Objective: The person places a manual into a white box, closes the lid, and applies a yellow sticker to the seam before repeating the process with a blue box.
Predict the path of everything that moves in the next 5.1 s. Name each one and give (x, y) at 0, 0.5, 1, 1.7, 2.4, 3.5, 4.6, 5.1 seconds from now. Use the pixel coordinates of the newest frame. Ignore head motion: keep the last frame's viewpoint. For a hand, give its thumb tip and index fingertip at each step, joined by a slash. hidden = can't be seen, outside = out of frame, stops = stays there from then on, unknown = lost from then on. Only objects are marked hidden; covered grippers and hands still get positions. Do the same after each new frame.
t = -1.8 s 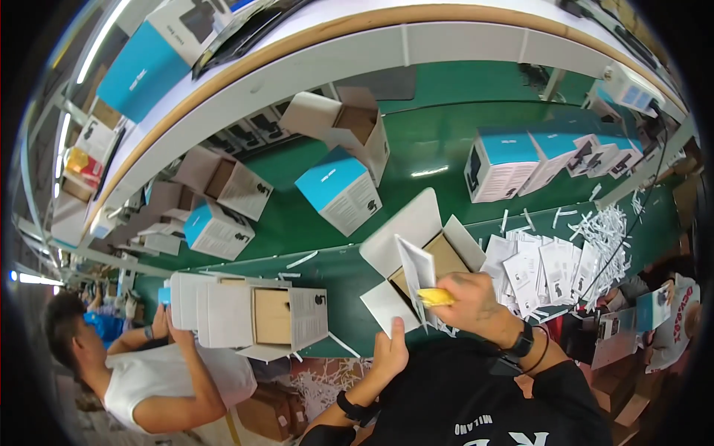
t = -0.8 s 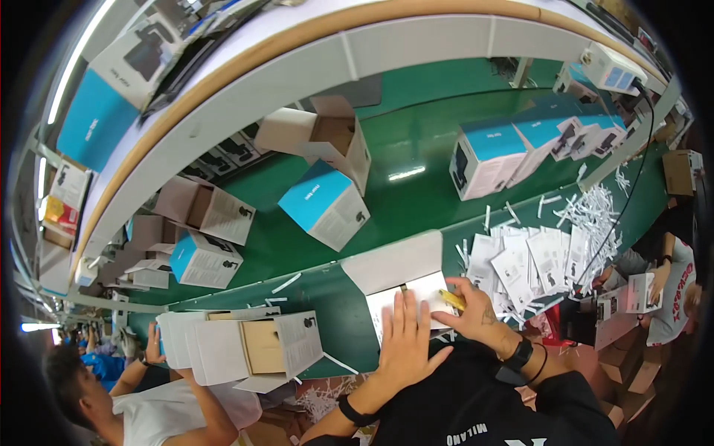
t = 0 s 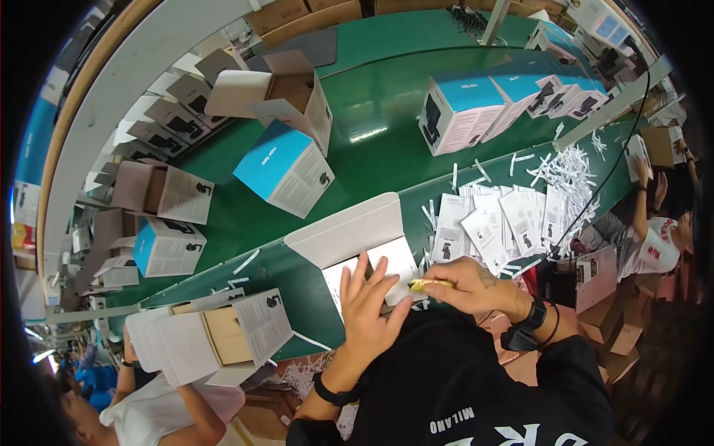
white carton with blue lid: (368, 270) (338, 295) (367, 290) (366, 264) (370, 269) (370, 269) (369, 275) (372, 265)
yellow utility knife: (430, 285) (425, 322) (398, 294) (417, 276) (444, 262) (437, 265) (408, 294) (355, 289)
left hand: (409, 300)/(397, 276) (396, 328)/(391, 336) (286, 326)/(277, 334) (395, 304)/(376, 275) (406, 310)/(392, 280) (406, 310)/(392, 280) (405, 316)/(397, 308) (406, 313)/(402, 312)
right hand: (429, 287)/(431, 290) (430, 307)/(425, 328) (400, 299)/(394, 303) (418, 272)/(405, 271) (437, 274)/(434, 255) (434, 277)/(429, 258) (411, 304)/(409, 287) (347, 294)/(351, 277)

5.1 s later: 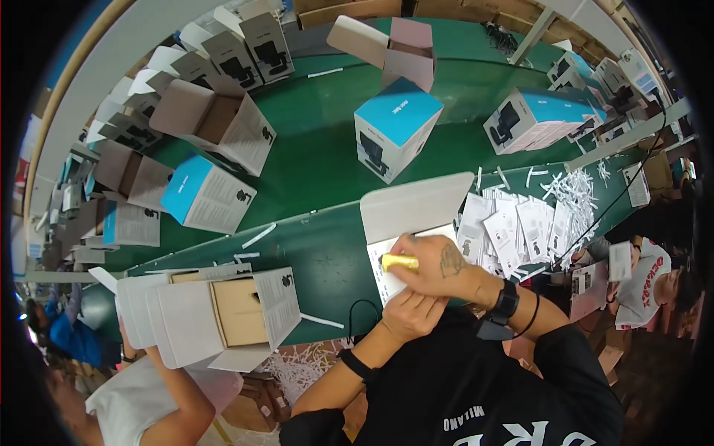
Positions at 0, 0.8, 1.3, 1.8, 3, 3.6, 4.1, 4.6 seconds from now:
white carton with blue lid: (415, 243) (418, 221) (412, 237) (426, 257) (419, 240) (416, 234) (421, 245) (415, 251)
yellow utility knife: (400, 263) (504, 204) (470, 169) (486, 262) (462, 260) (455, 248) (519, 273) (466, 264)
left hand: (443, 292)/(440, 291) (441, 270)/(442, 262) (446, 300)/(441, 285) (422, 286)/(425, 267) (425, 271)/(427, 248) (421, 274)/(411, 243) (417, 281)/(410, 255) (407, 312)/(389, 292)
right hand: (393, 267)/(397, 252) (485, 216)/(490, 206) (448, 173)/(451, 161) (471, 282)/(473, 261) (450, 263)/(465, 247) (453, 260)/(463, 242) (508, 288)/(509, 266) (458, 274)/(464, 255)

